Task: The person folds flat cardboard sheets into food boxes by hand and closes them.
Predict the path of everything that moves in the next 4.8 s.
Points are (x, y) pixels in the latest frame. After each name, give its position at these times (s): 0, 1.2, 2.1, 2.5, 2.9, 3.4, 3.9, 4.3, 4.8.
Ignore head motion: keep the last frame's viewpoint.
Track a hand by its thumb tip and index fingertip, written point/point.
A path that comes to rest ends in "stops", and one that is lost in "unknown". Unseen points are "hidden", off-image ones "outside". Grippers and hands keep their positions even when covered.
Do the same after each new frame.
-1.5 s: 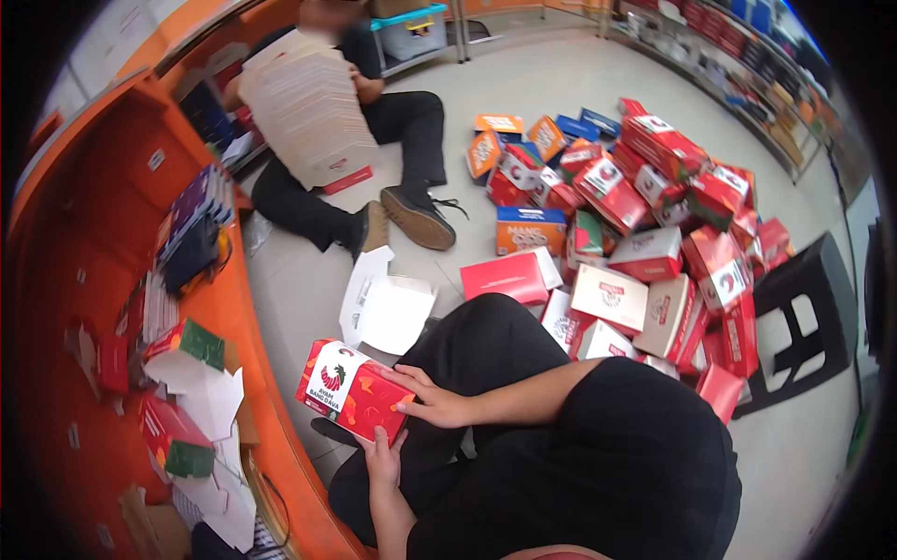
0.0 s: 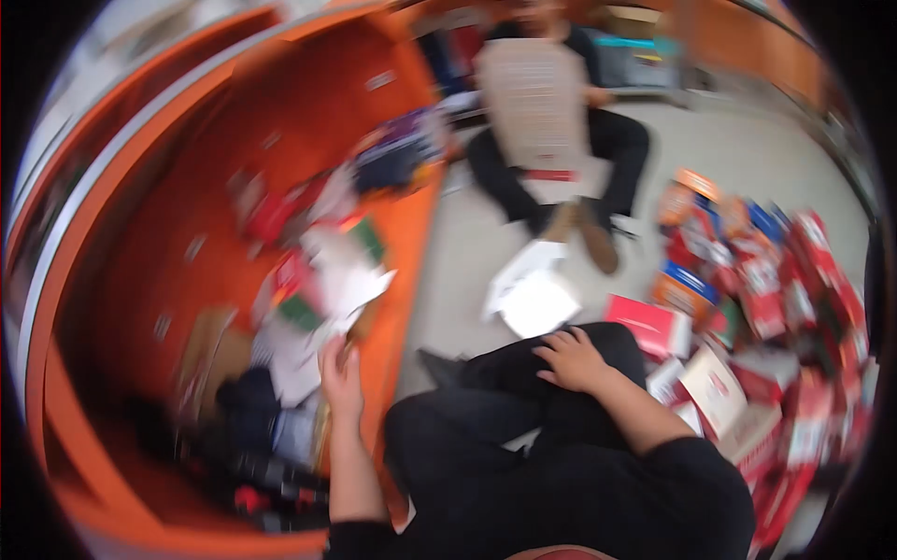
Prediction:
red and green food box with white interior: (294, 293) (315, 289) (454, 352) (442, 366) (431, 361) (450, 352) (448, 338) (446, 335) (443, 346)
red and green food box with white interior: (296, 290) (317, 284) (463, 333) (451, 346) (442, 341) (465, 336) (475, 320) (474, 315) (482, 335)
left hand: (353, 354)/(343, 338) (310, 304)/(312, 299) (486, 374)/(478, 371) (482, 382)/(473, 379) (468, 378)/(461, 375) (476, 375)/(470, 369) (483, 376)/(483, 373) (470, 378)/(475, 370) (482, 382)/(473, 373)
right hand: (542, 376)/(537, 351) (516, 401)/(511, 389) (492, 378)/(488, 330) (494, 381)/(493, 328) (476, 379)/(474, 327) (478, 370)/(479, 322) (510, 355)/(513, 317) (508, 349)/(507, 307) (497, 384)/(498, 368)

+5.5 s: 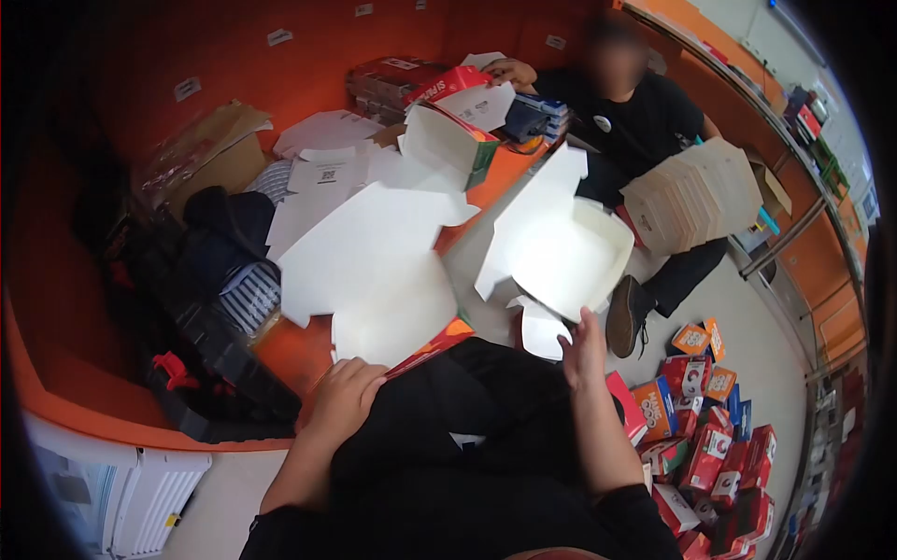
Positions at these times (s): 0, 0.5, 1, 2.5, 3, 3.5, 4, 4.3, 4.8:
red and green food box with white interior: (392, 308) (395, 355) (474, 334) (472, 405) (488, 397) (478, 396) (494, 406) (489, 406) (471, 414)
red and green food box with white interior: (563, 252) (377, 183) (365, 172) stops
left hand: (383, 380)/(383, 374) (380, 413)/(376, 411) (397, 356)/(370, 322) (428, 308)/(428, 300) (448, 346)/(455, 333) (441, 337)/(441, 323) (453, 346)/(468, 334) (436, 347)/(452, 342) (424, 370)/(433, 367)
right hand: (583, 309)/(577, 308) (459, 219)/(453, 220) (561, 293)/(553, 285) (533, 407)/(511, 360) (525, 349)/(512, 347) (511, 355)/(499, 354) (535, 356)/(538, 336) (532, 359)/(534, 354) (519, 365)/(510, 362)

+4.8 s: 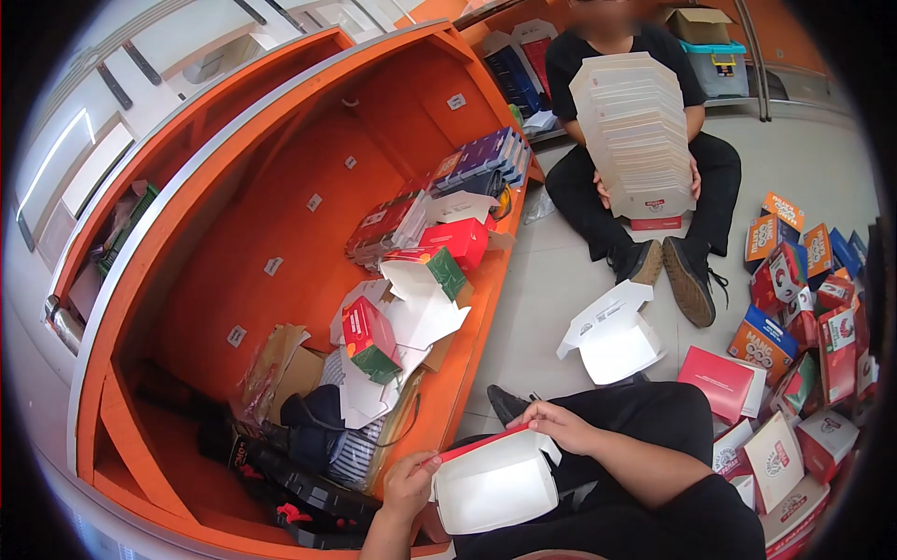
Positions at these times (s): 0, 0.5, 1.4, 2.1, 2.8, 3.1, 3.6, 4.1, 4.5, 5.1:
red and green food box with white interior: (493, 483) (471, 477) (493, 479) (473, 500) (454, 489) (465, 492) (478, 491) (476, 495) (475, 488) (498, 502)
left hand: (436, 464)/(439, 460) (420, 475)/(424, 472) (426, 466)/(429, 464) (407, 491)/(408, 491) (405, 473)/(405, 464) (409, 484)/(410, 473) (420, 485)/(411, 475) (426, 490)/(417, 477) (420, 488)/(411, 474) (405, 496)/(403, 487)
right hand: (527, 425)/(521, 426) (481, 444)/(451, 421) (516, 451)/(512, 439) (496, 480)/(481, 465) (473, 459)/(471, 452) (464, 463)/(466, 456) (540, 205)/(582, 124) (641, 128)/(568, 136) (649, 314)/(510, 367) outside/(382, 555)

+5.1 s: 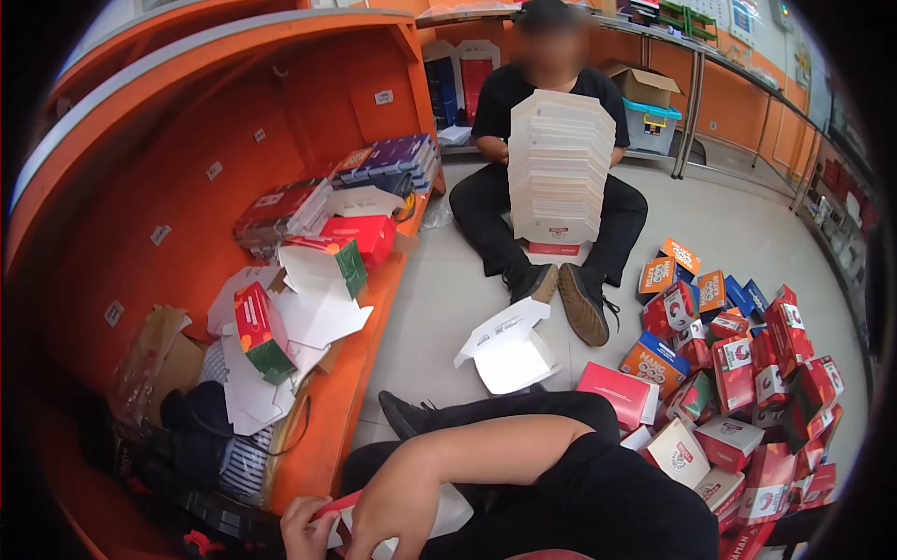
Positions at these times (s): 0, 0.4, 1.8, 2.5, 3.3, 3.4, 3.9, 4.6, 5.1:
red and green food box with white interior: (435, 512) (404, 515) (384, 492) (385, 499) (372, 474) (374, 477) (378, 480) (375, 489) (364, 492)
left hand: (331, 515)/(326, 505) (342, 506)/(331, 496) (340, 486)/(338, 479) (341, 489)/(336, 482) (325, 509)/(329, 491) (336, 510)/(329, 490) (352, 508)/(326, 486) (337, 511)/(313, 486) (338, 507)/(318, 485)
right hand: outside (386, 491)/(320, 432) (384, 466)/(376, 458) (382, 468)/(379, 464) (427, 459)/(399, 450) (426, 465)/(397, 447) (415, 470)/(400, 442) (419, 478)/(399, 450) (419, 490)/(394, 452)

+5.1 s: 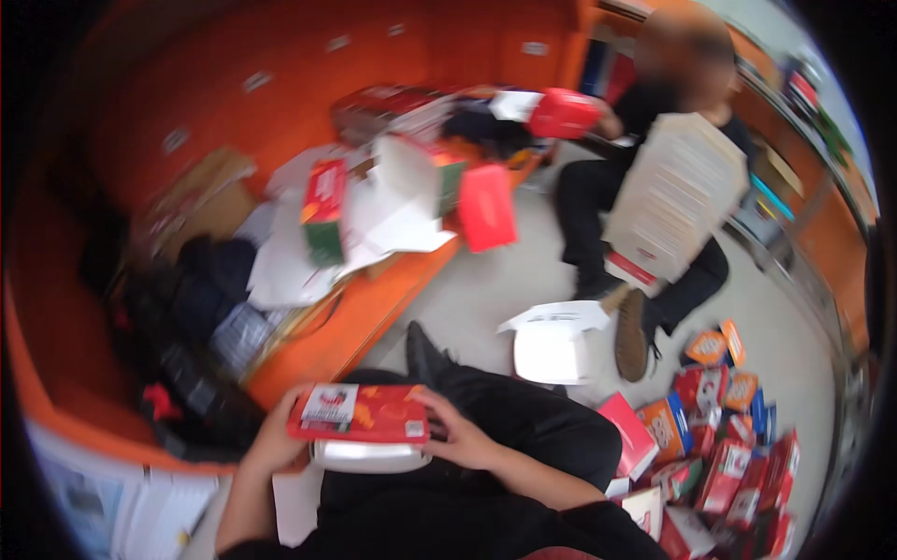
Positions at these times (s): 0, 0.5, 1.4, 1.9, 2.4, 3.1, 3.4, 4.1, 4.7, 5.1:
red and green food box with white interior: (360, 420) (357, 410) (377, 402) (378, 401) (376, 407) (383, 385) (457, 357) (426, 371) (443, 350) (442, 340)
left hand: (325, 424)/(314, 392) (291, 419)/(303, 375) (334, 432)/(321, 380) (330, 428)/(317, 380) (332, 433)/(322, 389) (297, 392)/(326, 367) (383, 406)/(374, 316) (360, 422)/(350, 348) (381, 370)/(359, 321) (377, 346)/(364, 317)
right hand: (417, 443)/(412, 393) (433, 425)/(420, 384) (431, 415)/(433, 375) (429, 409)/(428, 376) (429, 411)/(426, 381) (438, 408)/(445, 369) (503, 399)/(522, 338) (484, 407)/(491, 355) (499, 387)/(509, 347) (473, 392)/(498, 346)

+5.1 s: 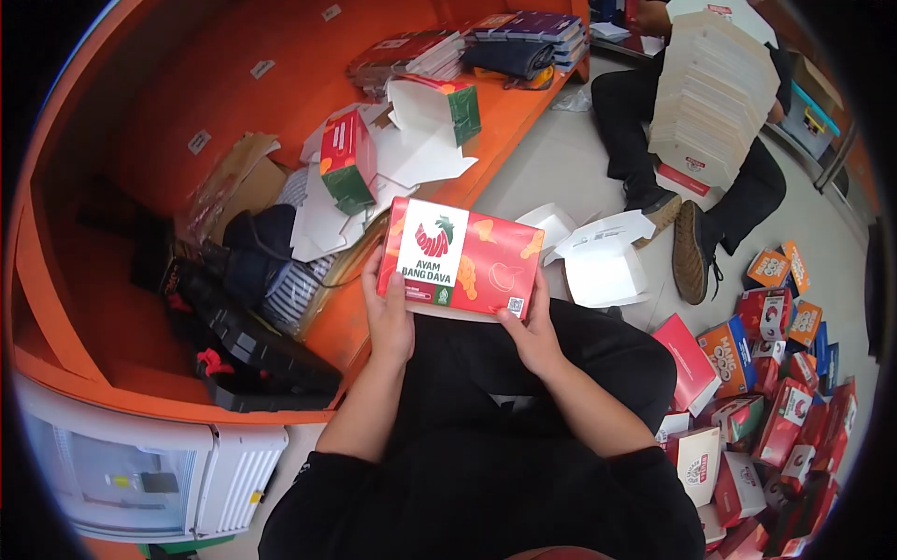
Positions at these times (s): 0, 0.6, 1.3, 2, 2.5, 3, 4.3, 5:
red and green food box with white interior: (461, 259) (507, 301) (490, 273) (492, 279) (564, 259) (850, 353) (800, 486) (800, 486)
left hand: (393, 272)/(383, 247) (498, 296)/(467, 255) (455, 301)/(429, 269) (474, 315)/(471, 302) (493, 333)/(505, 323) (508, 350)/(519, 341) (511, 384)/(509, 379) unknown
right hand: (498, 310)/(527, 262) (493, 325)/(553, 258) (496, 314)/(521, 261) (496, 306)/(524, 272) (574, 287)/(595, 264) (769, 448)/(786, 443) (510, 382)/(513, 371) (510, 381)/(513, 371)

